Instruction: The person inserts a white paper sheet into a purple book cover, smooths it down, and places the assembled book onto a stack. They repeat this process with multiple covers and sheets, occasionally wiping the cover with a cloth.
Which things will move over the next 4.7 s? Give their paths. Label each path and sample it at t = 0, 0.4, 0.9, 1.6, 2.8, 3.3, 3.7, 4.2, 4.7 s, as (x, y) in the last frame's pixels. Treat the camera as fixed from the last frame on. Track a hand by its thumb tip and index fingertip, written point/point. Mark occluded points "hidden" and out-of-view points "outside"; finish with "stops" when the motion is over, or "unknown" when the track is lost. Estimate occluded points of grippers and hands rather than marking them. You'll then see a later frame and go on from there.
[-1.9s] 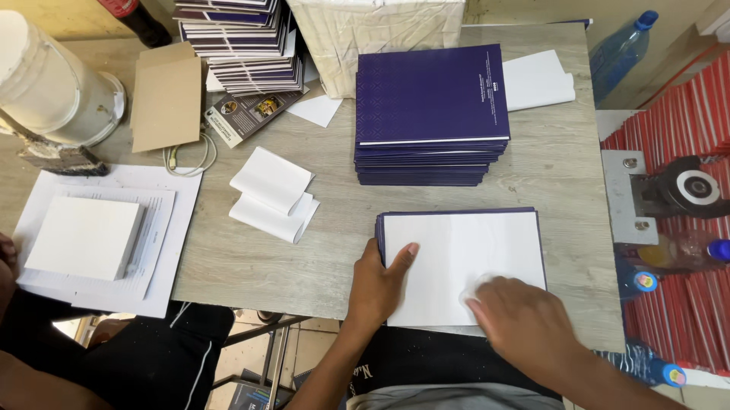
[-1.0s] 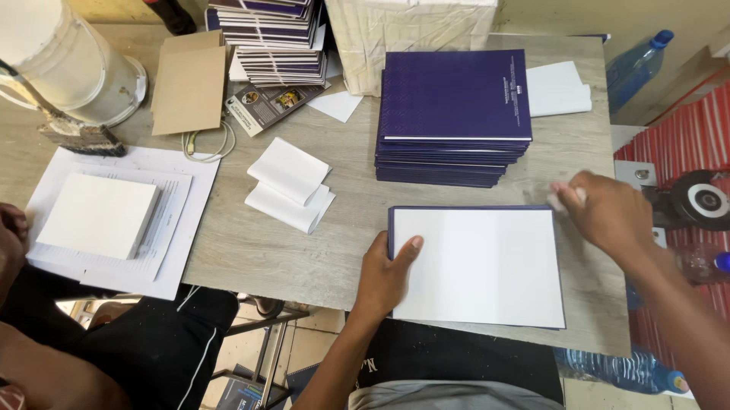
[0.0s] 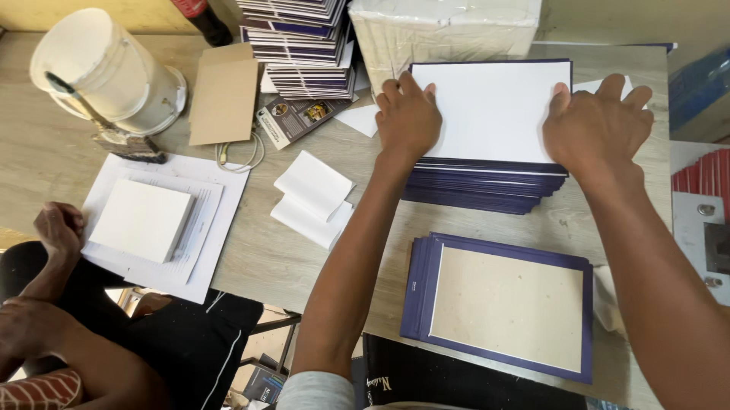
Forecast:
white paper sheet: (314, 183) (320, 186) (398, 282) (509, 318) (504, 337) (498, 341) (487, 340) (494, 342) (492, 300)
purple book cover: (506, 305) (506, 305) (506, 305) (506, 305) (504, 328) (499, 331) (488, 332) (494, 335) (492, 299)
left hand: (430, 89)/(406, 82) (331, 174)/(347, 164) (373, 263)/(378, 259) (432, 275)/(430, 282) (422, 288)/(424, 273) (414, 288)/(422, 282) (403, 286)/(413, 283) (412, 298)/(421, 289) (412, 274)/(417, 255)
right hand: (563, 90)/(575, 123) (615, 81)/(611, 92) (449, 292)/(449, 262) (585, 293)/(588, 304) (606, 311)/(605, 318) (598, 313)/(602, 319) (586, 314)/(593, 328) (601, 311)/(592, 322) (568, 354)/(566, 379)

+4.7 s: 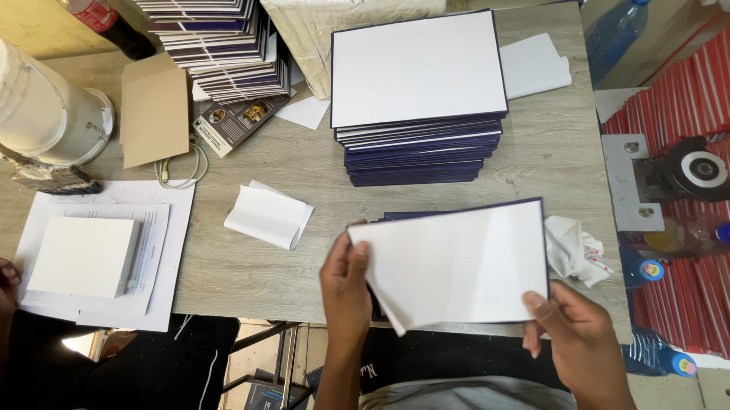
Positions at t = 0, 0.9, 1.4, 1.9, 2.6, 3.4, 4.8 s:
white cloth: (575, 251) (493, 248) (476, 239) (461, 252) (440, 271) (444, 215) (588, 245)
purple book cover: (452, 265) (451, 270) (451, 270) (451, 270) (451, 270) (451, 270) outside
left hand: (366, 254)/(371, 235) (482, 271)/(471, 223) (418, 262)/(384, 222) (523, 340)/(493, 295) (412, 228)/(380, 198) (399, 223)/(395, 219) (256, 187)/(263, 166)
right hand: (528, 303)/(530, 328) (501, 263)/(516, 281) (496, 252)/(504, 277) (412, 217)/(415, 229) (469, 272)/(466, 274) (462, 225)/(475, 239) (535, 80)/(494, 50)

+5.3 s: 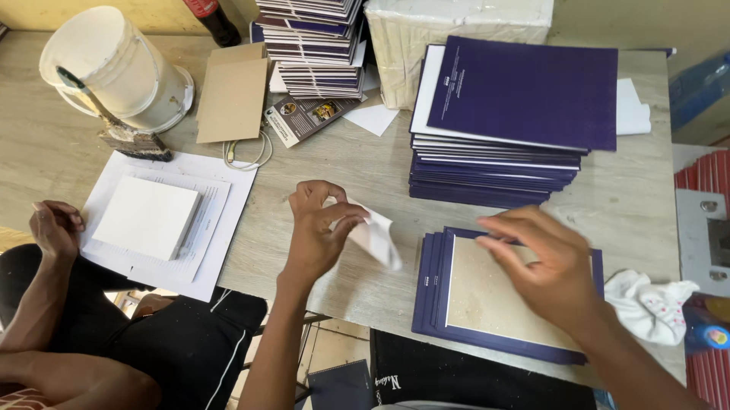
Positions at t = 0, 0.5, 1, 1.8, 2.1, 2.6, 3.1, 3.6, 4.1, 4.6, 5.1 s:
white paper sheet: (372, 233) (463, 347) (556, 374) (533, 307) (539, 318) (532, 331) (534, 337) (511, 296) (539, 265) (523, 289) (512, 300)
purple book cover: (516, 293) (516, 293) (516, 293) (525, 302) (533, 310) (528, 323) (530, 328) (508, 294) (536, 264) (522, 289) (511, 300)
left hand: (367, 224)/(370, 225) (458, 314)/(463, 310) (433, 321)/(434, 327) (466, 270)/(448, 241) (463, 269)/(445, 238) (440, 278)/(447, 268) (438, 287)/(446, 275) (411, 267)/(428, 271) (453, 301)/(440, 259) (445, 270)/(435, 298) (553, 326)/(523, 269)
right hand: (483, 249)/(485, 228) (490, 327)/(486, 322) outside (592, 297)/(612, 276) (626, 293)/(626, 292) (628, 299)/(627, 312) (636, 303)/(632, 321) (605, 319)/(592, 313) (616, 324)/(595, 323) (592, 344)/(572, 352) (573, 354)/(608, 402)

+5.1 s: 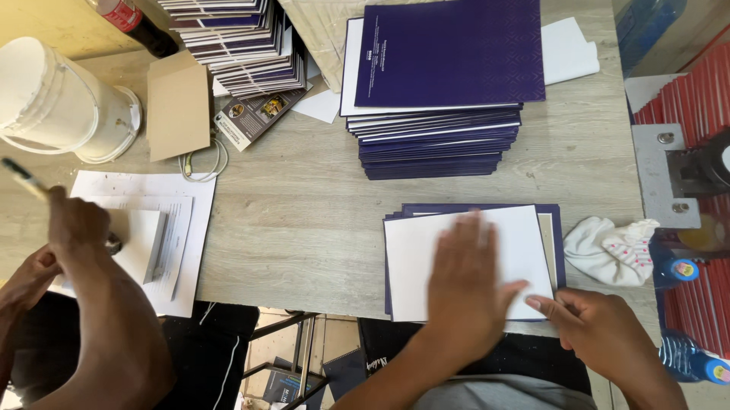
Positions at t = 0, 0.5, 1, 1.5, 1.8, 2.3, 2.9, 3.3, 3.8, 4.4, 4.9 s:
white cloth: (609, 251) (609, 251) (391, 265) (354, 237) (364, 247) (434, 234) (484, 260) (605, 241) (644, 262) stops
white paper sheet: (465, 263) (466, 265) (466, 265) (466, 265) (466, 265) (466, 265) (466, 265) (471, 255) (468, 154) (465, 18) (445, 49)
purple book cover: (465, 263) (466, 265) (466, 265) (466, 265) (466, 265) (466, 265) (466, 265) (471, 255) (523, 123) (465, 18) (445, 49)
left hand: (506, 281)/(471, 231) (442, 274)/(395, 233) (539, 321)/(538, 278) (541, 299)/(527, 270) (524, 309)/(528, 272) (528, 323)/(528, 309) (422, 218)/(403, 201) (390, 214)/(400, 218) (307, 118)/(339, 117) (355, 6)/(335, 6) (368, 64)/(349, 48)
right hand: (535, 304)/(572, 345) (576, 272)/(591, 273) (426, 274)/(443, 276) (430, 236)/(420, 243) (425, 234)/(423, 244) (483, 242)/(489, 262) (509, 260)/(513, 286) (613, 220)/(620, 208) (628, 147)/(610, 154) outside (514, 50)/(546, 31)

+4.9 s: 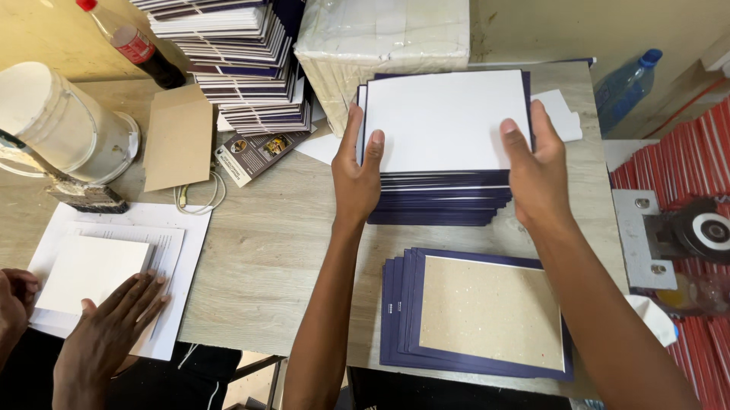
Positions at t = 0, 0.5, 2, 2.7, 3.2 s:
pile of unlined purple covers: (481, 313) (481, 316) (458, 320) stops
left hand: (377, 135)/(357, 114) (390, 274)/(362, 245) (320, 311)/(325, 299) (299, 249)/(301, 227) (304, 243)/(300, 233)
right hand: (509, 132)/(536, 115) (552, 287)/(580, 270) (581, 300)/(564, 304) (555, 302)/(549, 301) (554, 302)/(549, 301)

